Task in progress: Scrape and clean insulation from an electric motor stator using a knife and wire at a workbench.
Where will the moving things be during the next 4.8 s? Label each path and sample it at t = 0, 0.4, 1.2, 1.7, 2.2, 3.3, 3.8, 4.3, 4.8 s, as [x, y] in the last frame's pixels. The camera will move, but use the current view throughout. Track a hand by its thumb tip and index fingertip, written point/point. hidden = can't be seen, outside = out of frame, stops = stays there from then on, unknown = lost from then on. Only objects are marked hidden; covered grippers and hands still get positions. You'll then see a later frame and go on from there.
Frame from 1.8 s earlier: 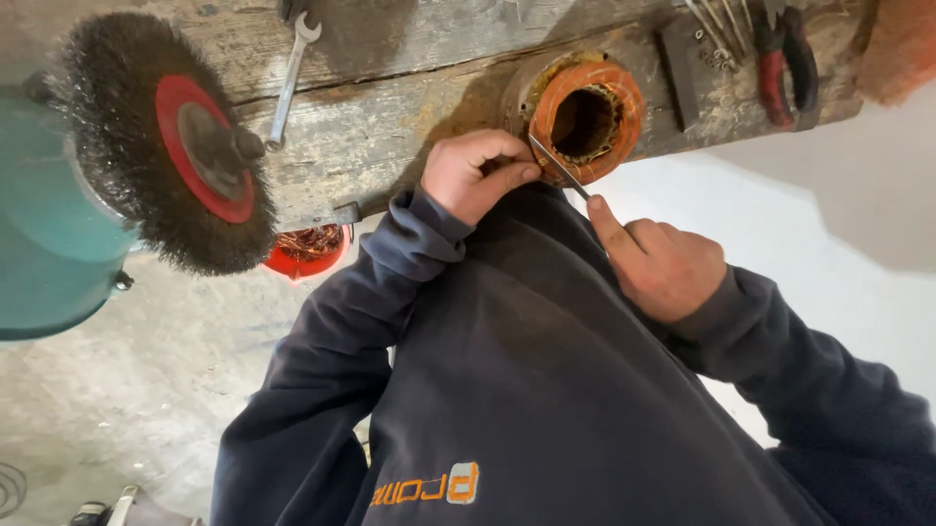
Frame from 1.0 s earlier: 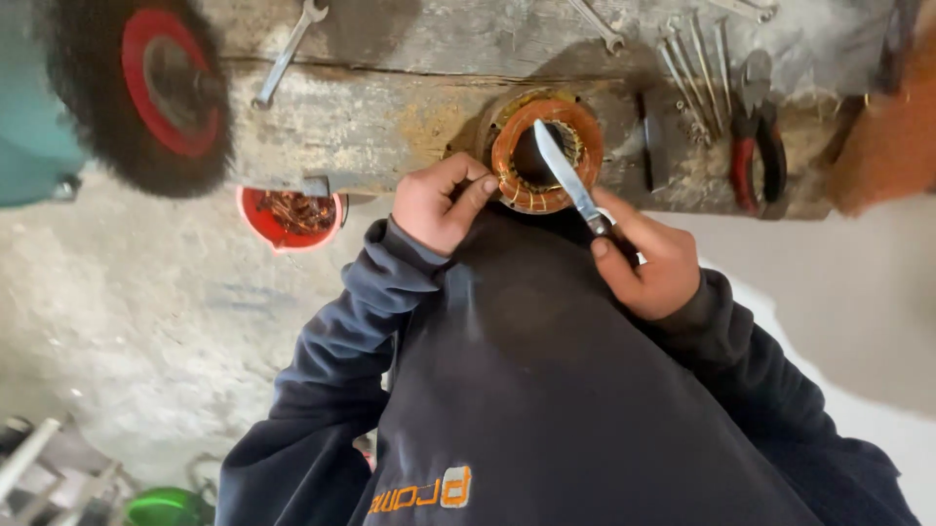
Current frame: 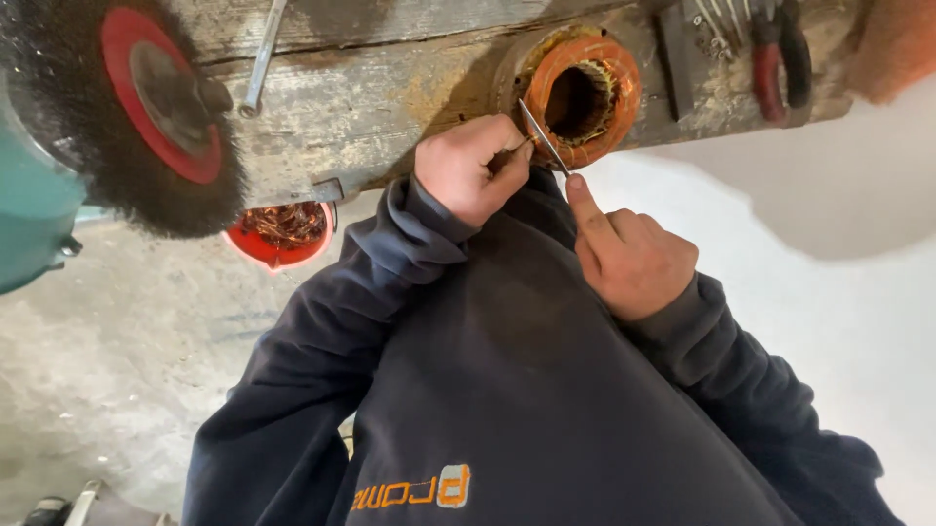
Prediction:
knife with dark handle: [565, 169] [556, 178] [552, 183] [557, 180] [605, 167] [659, 165] [598, 180] [559, 175] [571, 164]
long yellow binding string: hidden hidden hidden hidden hidden [546, 155] [515, 134] [495, 112] [510, 108]
left hand: [525, 154]/[514, 154] [521, 157]/[505, 157] [514, 155]/[499, 155] [510, 154]/[498, 156] [517, 155]/[502, 158] [530, 168]/[525, 153] [528, 154]/[504, 113] [496, 125]/[492, 102] [501, 117]/[500, 94]
right hand: [587, 227]/[572, 179] [578, 237]/[563, 191] [587, 251]/[560, 199] [593, 245]/[564, 195] [614, 234]/[608, 181] [698, 183]/[670, 148] [629, 229]/[606, 187] [578, 236]/[568, 186] [578, 220]/[580, 173]

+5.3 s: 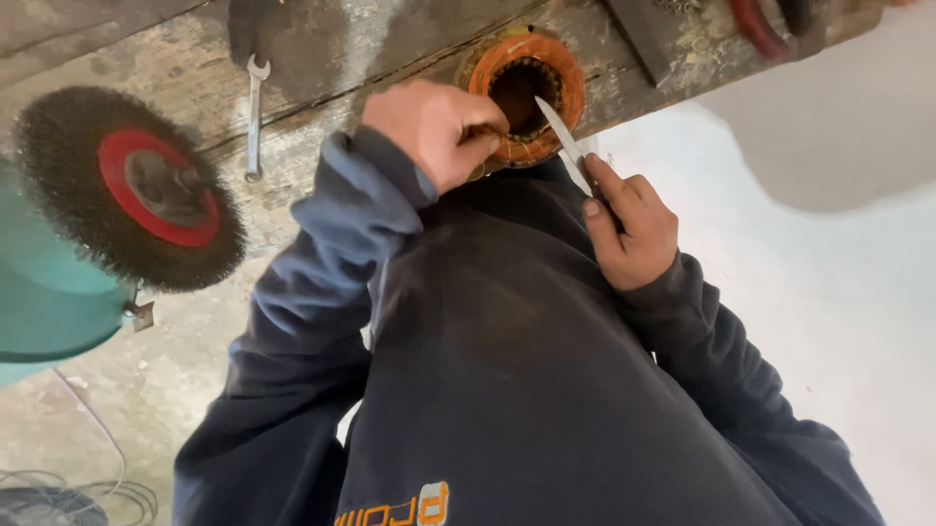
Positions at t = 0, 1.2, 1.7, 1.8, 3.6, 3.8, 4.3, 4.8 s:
copper-wound motor stator: [524, 96] [524, 96] [524, 96] [524, 96] [488, 181] [478, 174] [466, 175] [482, 168]
knife with dark handle: [578, 158] [529, 140] [542, 126] [532, 127] [389, 219] stops
long yellow binding string: hidden [460, 195] [385, 260] [394, 261] hidden [352, 188] stops
left hand: [497, 129]/[502, 112] [462, 203]/[440, 190] [373, 269]/[375, 264] [377, 268]/[379, 262] [333, 113]/[332, 121] [355, 229]/[323, 199] [455, 240]/[437, 218] [488, 236]/[473, 220]
right hand: [592, 205]/[593, 159] [596, 109]/[583, 60] [606, 95]/[594, 42] [601, 95]/[589, 42] [507, 241]/[470, 216] [499, 236]/[462, 215] [481, 236]/[452, 203] [529, 283]/[554, 266]

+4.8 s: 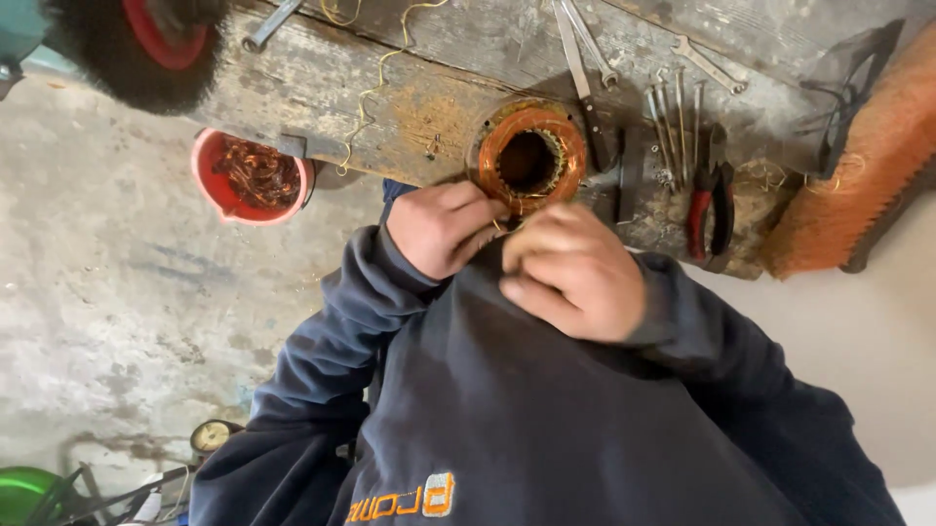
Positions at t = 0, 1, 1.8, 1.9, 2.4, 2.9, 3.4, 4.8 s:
copper-wound motor stator: [529, 158] [506, 173] [522, 197] [516, 200] [506, 195] [508, 194] [509, 190] [536, 176]
short yellow binding string: hidden hidden [520, 166] hidden hidden hidden hidden [522, 113]
left hand: [492, 215]/[492, 193] [521, 250]/[446, 173] [496, 137]/[544, 82] [475, 122]/[532, 79] [395, 161]/[457, 135] [416, 161]/[464, 140] [419, 159]/[463, 141] [487, 186]/[486, 157]
right hand: [510, 271]/[537, 269] [529, 187]/[518, 110] [549, 237]/[566, 140] [539, 217]/[523, 138] [506, 179]/[484, 136] [506, 178]/[485, 137] [494, 172]/[484, 140] [543, 144]/[550, 135]

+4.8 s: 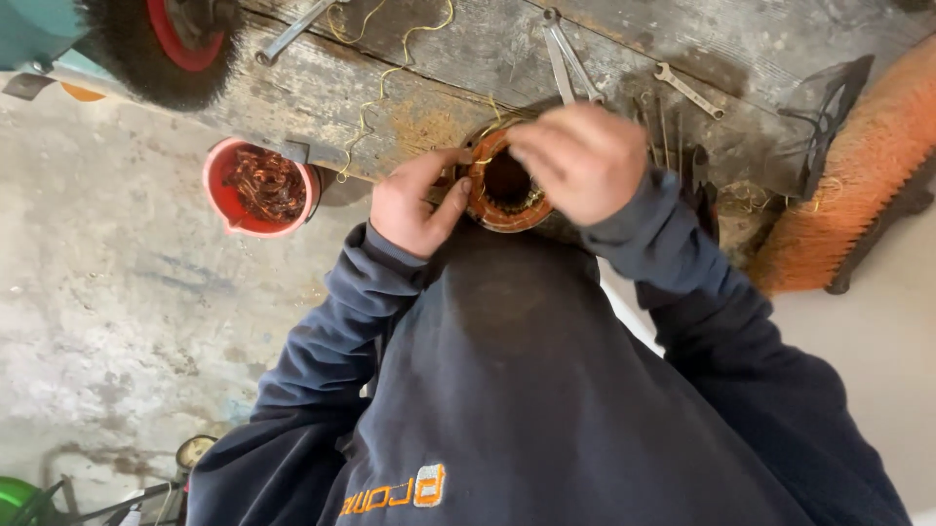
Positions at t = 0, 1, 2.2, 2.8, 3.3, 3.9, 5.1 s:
short yellow binding string: [494, 114] [487, 176] [476, 187] [469, 197] [424, 173] [449, 180] [305, 151]
left hand: [463, 183]/[462, 156] [470, 187]/[471, 148] [455, 184]/[459, 170] [409, 211]/[406, 207] [380, 176]/[377, 121] [431, 193]/[428, 159] [342, 166]/[340, 183]
right hand: [514, 143]/[520, 134] [489, 183]/[497, 161] [494, 184]/[492, 176] [501, 202]/[495, 192] [506, 189]/[503, 191] [485, 217]/[473, 197] [548, 168]/[549, 128]

